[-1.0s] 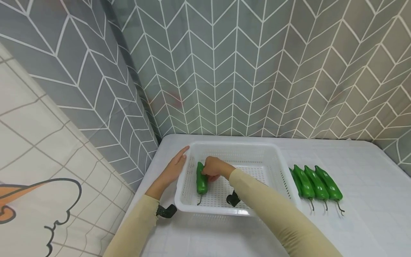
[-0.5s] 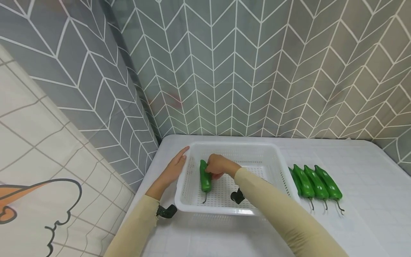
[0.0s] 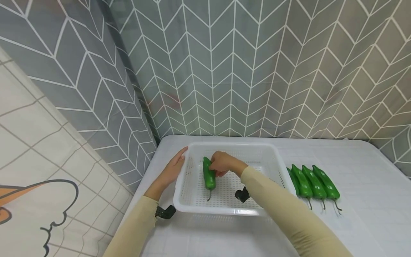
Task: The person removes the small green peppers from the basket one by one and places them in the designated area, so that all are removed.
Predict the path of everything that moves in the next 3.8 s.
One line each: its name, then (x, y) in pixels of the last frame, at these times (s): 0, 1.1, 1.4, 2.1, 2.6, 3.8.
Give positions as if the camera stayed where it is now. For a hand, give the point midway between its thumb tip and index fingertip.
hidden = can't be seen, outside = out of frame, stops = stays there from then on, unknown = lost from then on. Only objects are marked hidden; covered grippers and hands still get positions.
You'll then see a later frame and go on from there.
small green pepper: (209, 174) (226, 166) (232, 163) (246, 160) (252, 159) hidden
right hand: (208, 170) (225, 159) (232, 156) (246, 154) (253, 152) unknown

